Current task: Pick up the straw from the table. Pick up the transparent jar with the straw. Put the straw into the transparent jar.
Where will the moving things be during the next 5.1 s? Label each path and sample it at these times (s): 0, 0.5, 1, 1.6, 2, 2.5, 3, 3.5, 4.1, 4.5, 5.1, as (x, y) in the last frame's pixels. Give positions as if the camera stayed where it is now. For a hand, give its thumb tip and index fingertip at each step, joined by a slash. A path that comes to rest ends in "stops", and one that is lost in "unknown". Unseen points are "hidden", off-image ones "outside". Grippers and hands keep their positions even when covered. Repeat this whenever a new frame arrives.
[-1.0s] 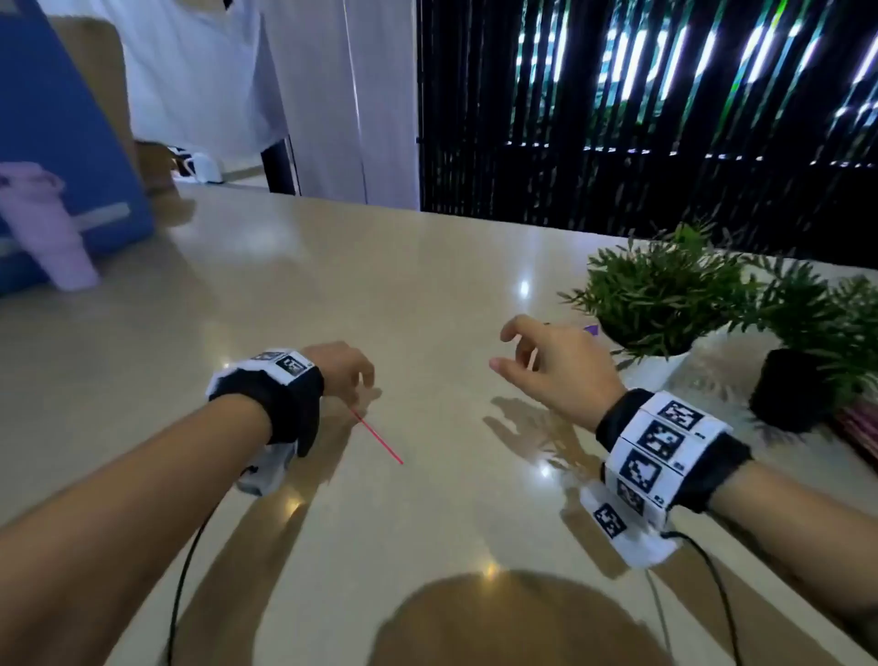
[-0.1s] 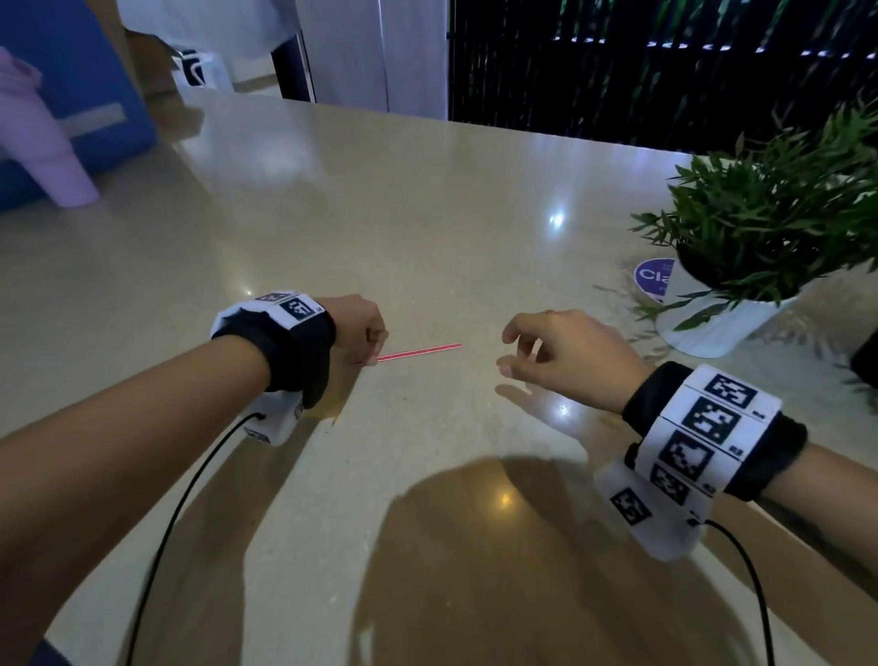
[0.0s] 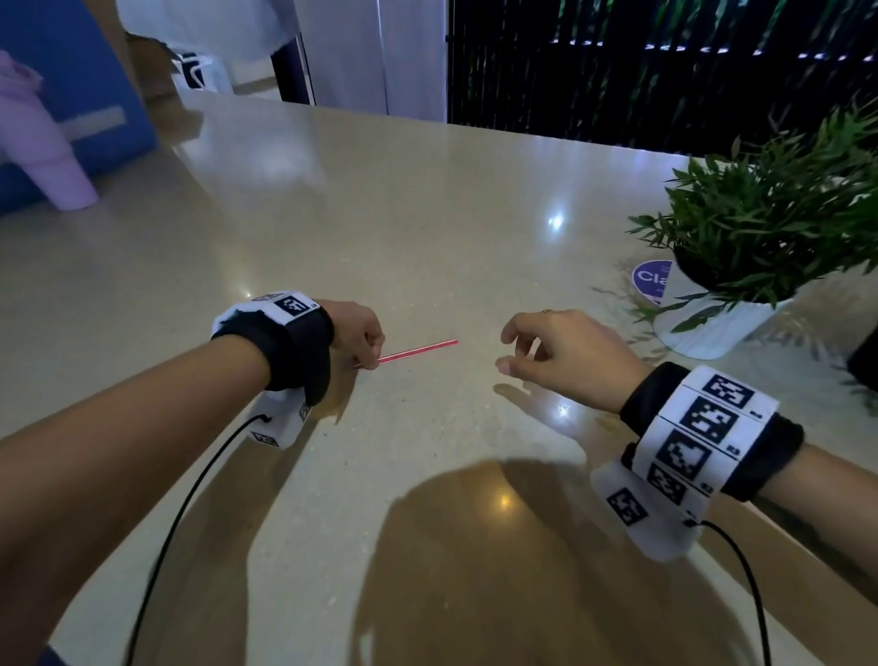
red and white straw: (409, 353) (502, 288) (708, 329) outside outside outside outside outside outside outside hidden
left hand: (376, 364)/(370, 364) (469, 329)/(467, 327) (649, 358)/(665, 356) outside outside outside outside outside outside outside outside
right hand: (491, 356)/(496, 336) (532, 313)/(547, 275) (704, 314)/(726, 310) outside outside outside outside outside outside outside unknown

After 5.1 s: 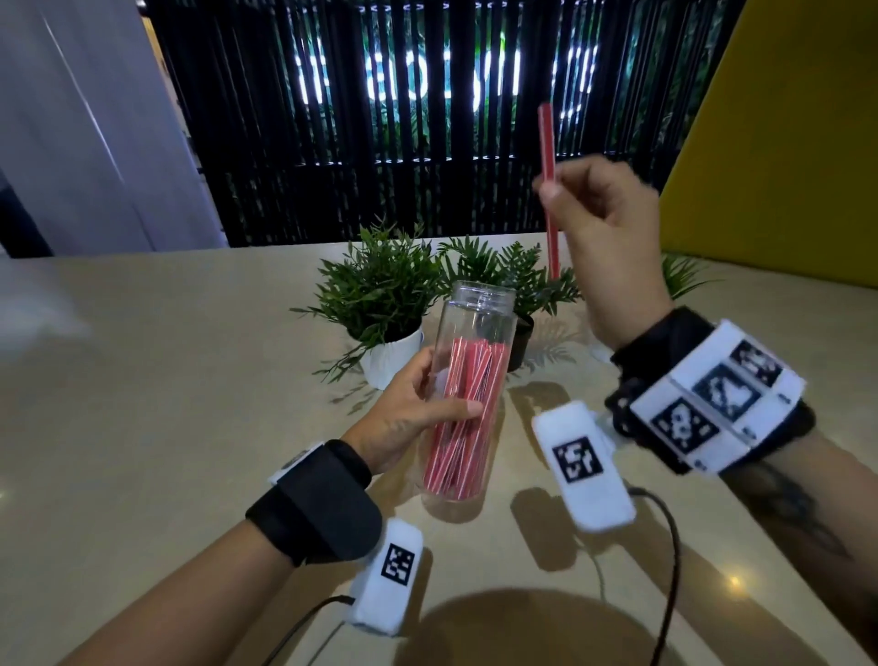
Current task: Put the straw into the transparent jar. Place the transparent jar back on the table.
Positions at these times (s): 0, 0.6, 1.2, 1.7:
red and white straw: (550, 191) (441, 292) hidden hidden
transparent jar of red straws: (466, 395) (410, 401) (321, 408) (380, 375)
left hand: (479, 410)/(473, 353) (460, 410)/(447, 339) (446, 408)/(437, 331) (439, 380)/(427, 328)
right hand: (543, 184)/(540, 189) (437, 230)/(447, 246) (432, 384)/(439, 328) (440, 386)/(459, 334)

